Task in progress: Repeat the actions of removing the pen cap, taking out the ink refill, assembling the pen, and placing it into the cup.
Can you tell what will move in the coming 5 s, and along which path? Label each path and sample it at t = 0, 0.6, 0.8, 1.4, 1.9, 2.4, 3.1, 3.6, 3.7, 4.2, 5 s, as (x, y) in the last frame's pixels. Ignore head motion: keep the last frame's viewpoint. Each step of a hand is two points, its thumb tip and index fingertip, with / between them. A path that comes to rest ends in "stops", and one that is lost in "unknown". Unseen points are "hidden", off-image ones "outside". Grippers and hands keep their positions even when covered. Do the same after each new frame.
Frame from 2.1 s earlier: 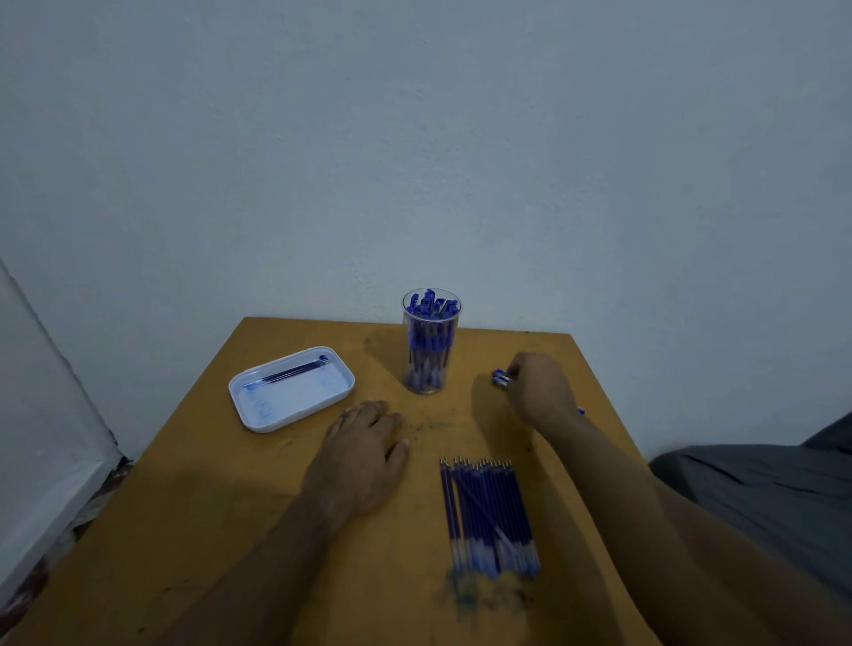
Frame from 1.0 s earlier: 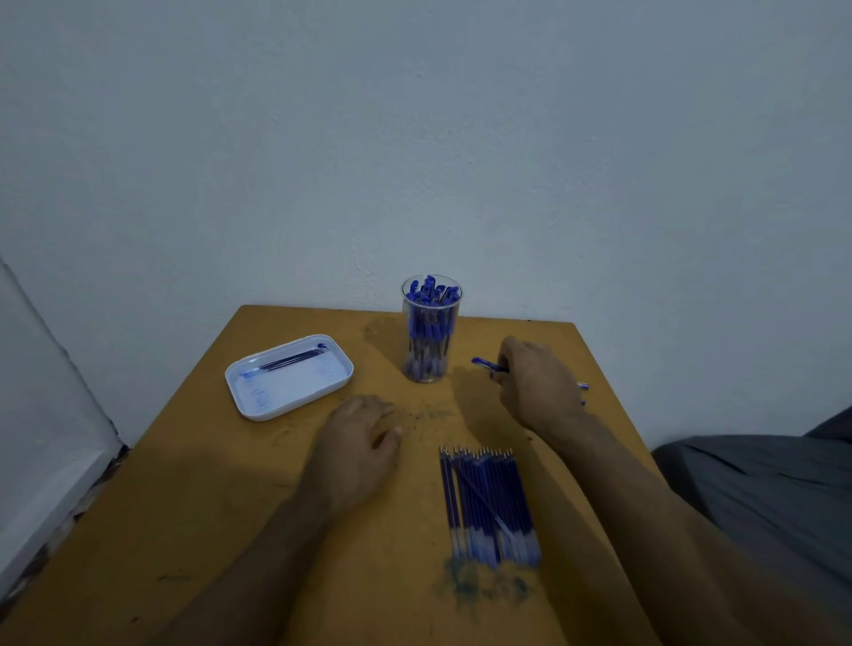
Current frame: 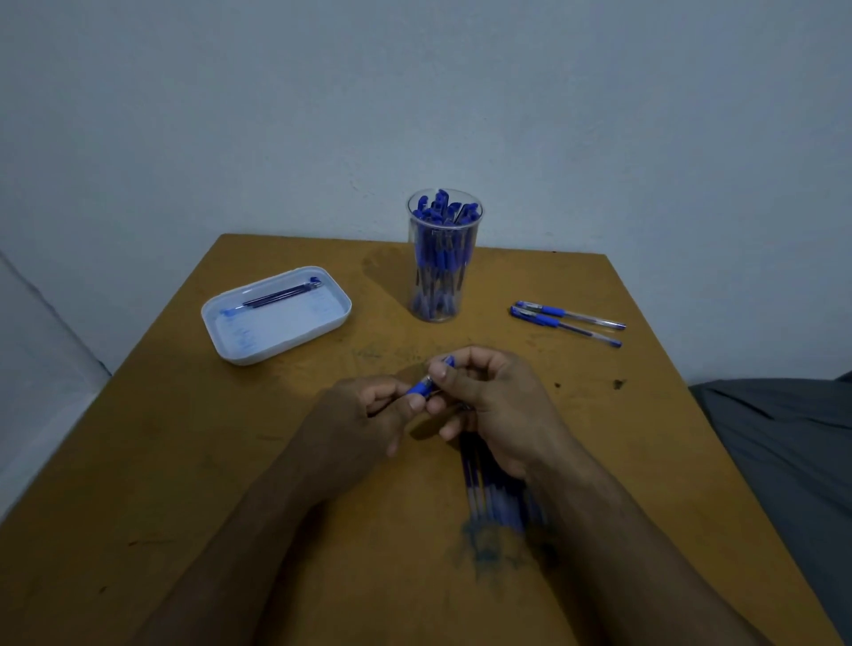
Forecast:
blue-grip pen: (417, 390) (417, 391) (410, 390) (360, 356) (396, 388) (413, 398) (411, 396) (411, 395) (412, 395) (394, 374) (396, 376)
blue pen cap: (442, 368) (444, 367) (460, 354) (419, 401) (422, 394) stops
metal pen tip: hidden hidden (431, 373) (372, 334) (421, 370) (425, 376) (431, 384) (438, 377) (439, 377) (451, 365) (429, 404)
left hand: (417, 392)/(426, 409) (416, 395)/(422, 420) (412, 390)/(429, 409) (355, 354)/(376, 351) (404, 395)/(407, 388) (414, 404)/(425, 396) (413, 402)/(419, 397) (413, 401)/(418, 395) (413, 403)/(418, 396) (396, 379)/(398, 377) (398, 382)/(398, 378)
right hand: (430, 368)/(427, 373) (434, 369)/(432, 375) (453, 345)/(451, 356) (415, 393)/(416, 394) (448, 344)/(435, 370) (434, 375)/(435, 385) (433, 367)/(446, 391) (445, 392)/(426, 362) (437, 382)/(431, 365) (447, 361)/(449, 367) (407, 424)/(415, 413)

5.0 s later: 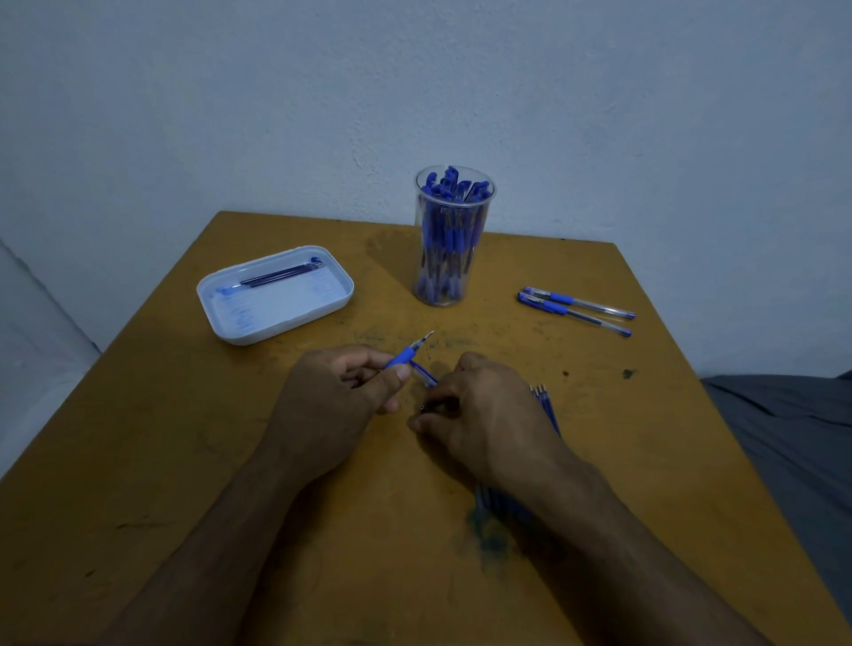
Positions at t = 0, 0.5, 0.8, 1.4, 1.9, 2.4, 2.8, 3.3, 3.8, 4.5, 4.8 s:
blue-grip pen: (401, 358) (417, 367) (421, 372) (414, 367) (415, 369) (416, 370) (417, 369) (323, 316) (123, 290) (132, 285) (196, 282)
metal pen tip: (434, 388) (420, 413) stops
blue ink refill: (425, 337) (456, 335) (478, 329) (494, 380) (521, 438) (519, 439) (520, 439) hidden hidden hidden hidden
left hand: (403, 365)/(403, 361) (410, 380)/(424, 364) (411, 383)/(425, 368) (405, 378)/(414, 361) (409, 379)/(419, 363) (410, 381)/(420, 365) (410, 379)/(420, 365) (322, 322)/(326, 315) (126, 298)/(137, 297) (131, 289)/(139, 286) (203, 292)/(199, 285)
right hand: (411, 409)/(419, 398) (478, 317)/(464, 325) (479, 329)/(477, 316) (500, 381)/(499, 387) (507, 403)/(509, 415) (503, 405)/(510, 413) (504, 401)/(510, 415) (424, 366)/(428, 364) (269, 275)/(262, 271) (264, 274)/(264, 274) (288, 282)/(261, 288)

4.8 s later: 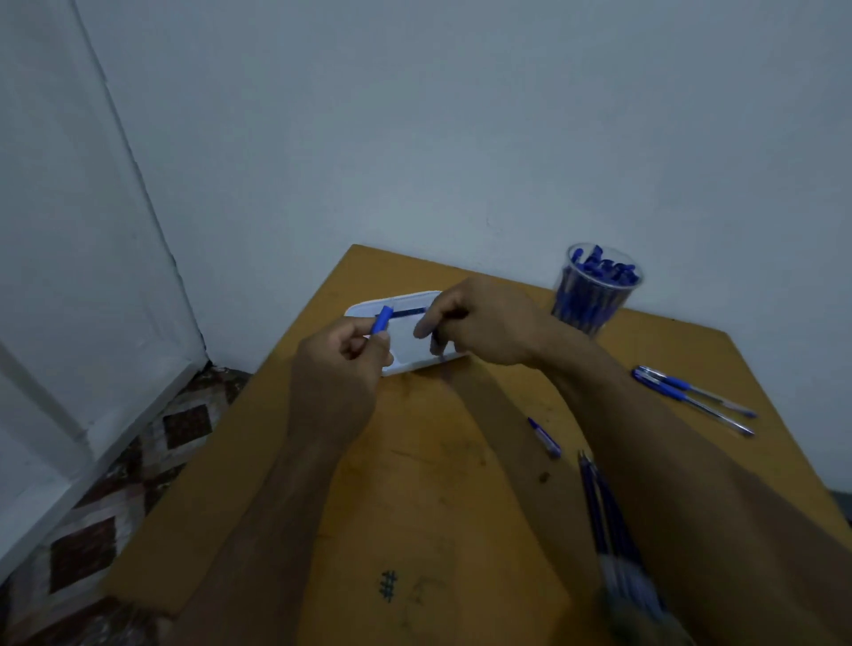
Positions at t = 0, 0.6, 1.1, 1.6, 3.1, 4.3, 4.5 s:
blue-grip pen: (381, 322) (550, 406) (567, 421) (567, 425) stops
metal pen tip: (543, 477) (543, 477) (543, 477) (543, 477) (591, 410) (588, 424) (589, 421)
blue ink refill: (415, 313) (642, 367) (644, 372) (644, 377) (561, 409) hidden hidden
left hand: (380, 330)/(388, 327) (545, 416)/(561, 409) (561, 431)/(579, 422) (559, 438)/(575, 426) (552, 430)/(568, 421) (557, 438)/(570, 427) (553, 436)/(564, 423)
right hand: (445, 331)/(420, 332) (632, 373)/(617, 393) (647, 377)/(632, 391) (642, 385)/(627, 403) (606, 411)/(599, 405) (598, 410)/(595, 428) (607, 406)/(595, 422)

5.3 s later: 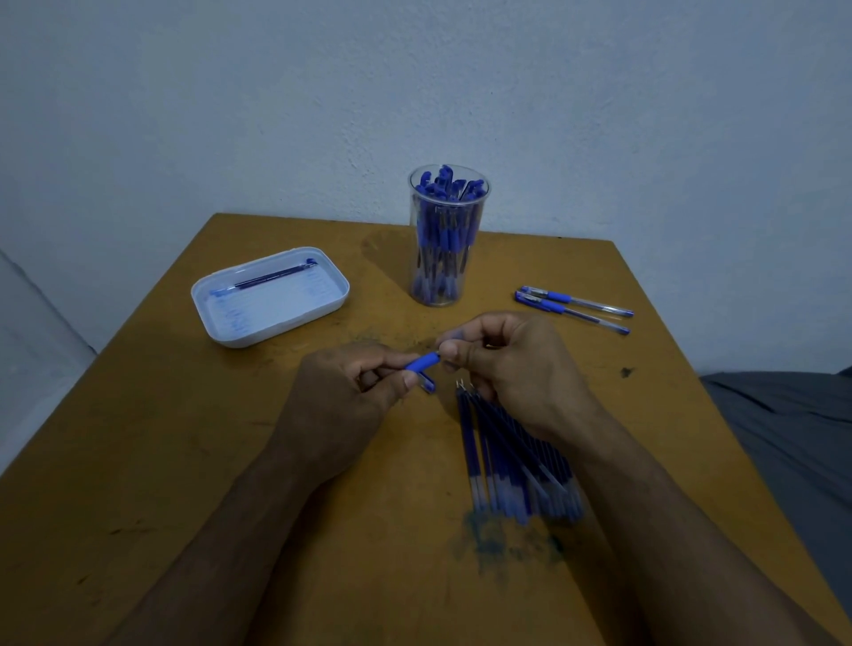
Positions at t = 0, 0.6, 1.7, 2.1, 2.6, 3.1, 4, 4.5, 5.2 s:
blue-grip pen: (421, 364) (375, 324) (419, 346) (422, 346) (420, 351) (428, 346) (484, 99) (442, 208) hidden
blue pen cap: (426, 381) (417, 367) (460, 312) (455, 320) (444, 332) (462, 315) (506, 14) hidden hidden
metal pen tip: (412, 319) (393, 300) (443, 326) hidden hidden hidden hidden hidden hidden
blue-grip pen: (571, 313) (571, 313) (571, 313) (571, 313) (571, 313) (571, 313) (571, 313) (598, 318) (628, 324)
left hand: (410, 375)/(422, 351) (366, 331)/(371, 322) (409, 359)/(419, 335) (412, 360)/(421, 331) (408, 365)/(413, 342) (395, 352)/(408, 332) (410, 353)/(407, 324) stops
right hand: (445, 340)/(444, 346) (418, 376)/(426, 364) (460, 310)/(470, 300) (453, 315)/(466, 307) (455, 318)/(464, 322) (446, 318)/(468, 297) (514, 61)/(506, 2) (461, 174)/(458, 184) (542, 301)/(540, 289)

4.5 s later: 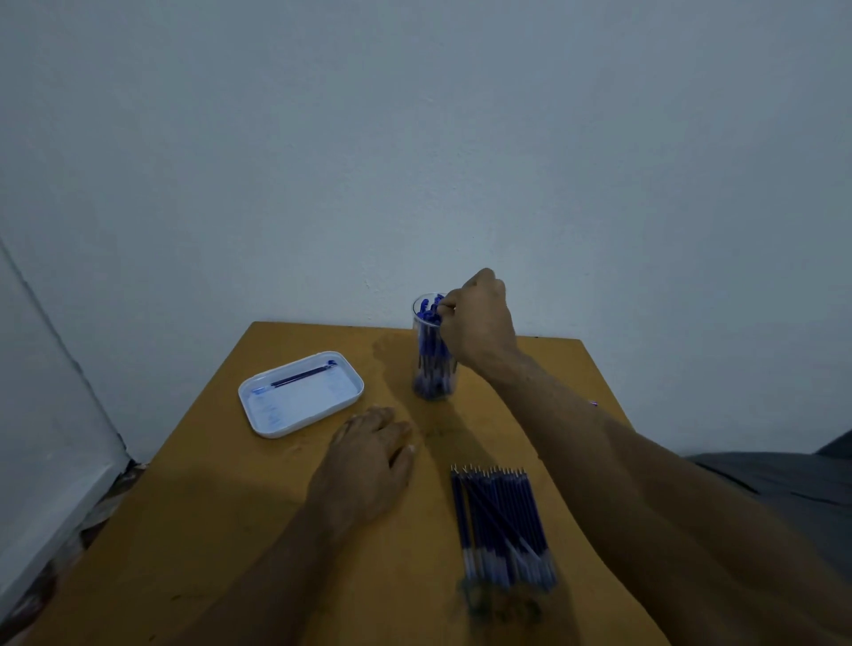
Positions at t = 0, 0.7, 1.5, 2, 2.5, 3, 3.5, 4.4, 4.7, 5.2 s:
blue-grip pen: (555, 414) (581, 417) (479, 409) (424, 454) (422, 462) (415, 462) (382, 430) (412, 463) (416, 467) (418, 468)
blue pen cap: (509, 392) (509, 391) (468, 405) (444, 437) (443, 444) (450, 439) (440, 455) (429, 468) stops
metal pen tip: hidden hidden hidden hidden hidden (433, 448) (390, 411) (428, 452) (432, 457) (433, 458)
left hand: (410, 440)/(410, 418) (411, 440)/(410, 416) (406, 440)/(411, 429) (423, 457)/(426, 460) (421, 469)/(429, 470) (418, 467)/(429, 460) (378, 426)/(381, 418) (418, 470)/(419, 459) (422, 472)/(423, 459) (421, 472)/(426, 462)
right hand: (451, 304)/(449, 308) (520, 394)/(519, 384) (475, 406)/(473, 403) (435, 432)/(428, 445) (434, 446)/(434, 447) (440, 435)/(442, 439) (434, 452)/(434, 451) (430, 431)/(439, 468) (434, 438)/(442, 469) (434, 440)/(443, 468)

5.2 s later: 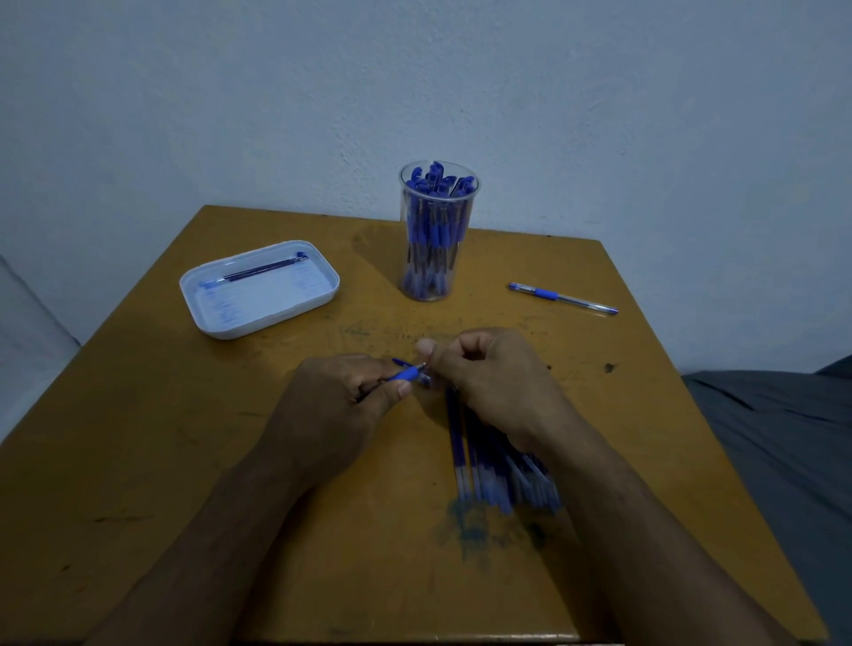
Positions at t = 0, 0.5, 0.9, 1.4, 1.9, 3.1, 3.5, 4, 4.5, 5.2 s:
blue-grip pen: (403, 376) (404, 374) (405, 372) (389, 355) (381, 347) (403, 358) (402, 359) (406, 361) stops
metal pen tip: (423, 365) (430, 359) (431, 358) (450, 333) hidden (418, 395) stops
blue ink refill: hidden hidden hidden (413, 336) (402, 327) (476, 314) (504, 368) (510, 425) (507, 432) (505, 435)
left hand: (408, 382)/(414, 370) (405, 378)/(414, 368) (407, 379)/(412, 368) (392, 362)/(394, 345) (379, 355)/(378, 344) (394, 367)/(401, 354) (393, 365)/(399, 353) (397, 367)/(404, 355) stops
right hand: (425, 344)/(435, 377) (430, 359)/(432, 365) (429, 375)/(417, 345) (448, 327)/(448, 332) (414, 388)/(415, 382) (492, 301)/(490, 289) (490, 339)/(492, 350) (500, 392)/(493, 384) (496, 390)/(489, 394) (492, 390)/(489, 397)

